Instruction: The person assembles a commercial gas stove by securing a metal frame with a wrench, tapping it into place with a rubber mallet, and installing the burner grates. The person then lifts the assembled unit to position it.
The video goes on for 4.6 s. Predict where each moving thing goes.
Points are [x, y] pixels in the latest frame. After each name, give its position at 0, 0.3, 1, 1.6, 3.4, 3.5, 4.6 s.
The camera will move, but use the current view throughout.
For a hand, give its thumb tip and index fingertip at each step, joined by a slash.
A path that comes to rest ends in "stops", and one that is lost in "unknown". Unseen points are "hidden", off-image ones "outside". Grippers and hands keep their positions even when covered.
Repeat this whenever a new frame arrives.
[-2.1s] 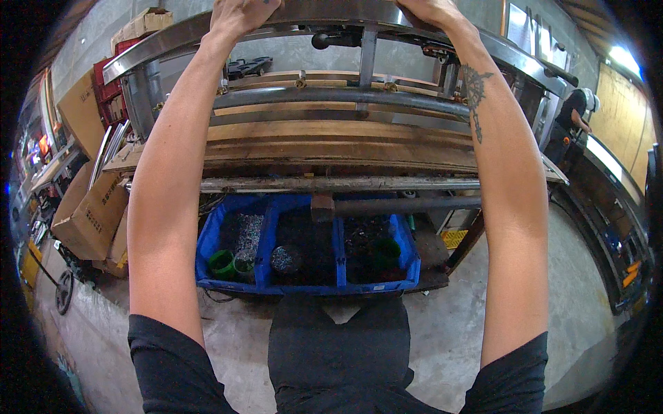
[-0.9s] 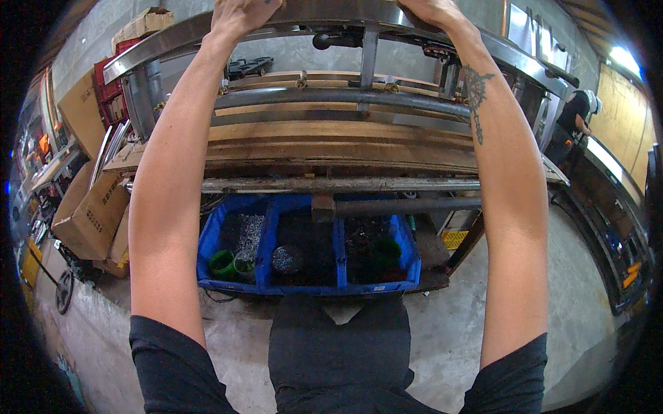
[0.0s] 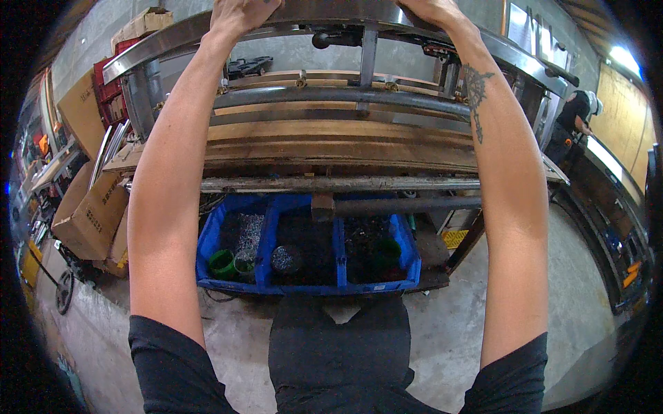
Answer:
left hand: outside/[267, 6] outside/[270, 6] outside/[268, 5] outside/[266, 7] outside/[266, 7] outside/[266, 5] outside

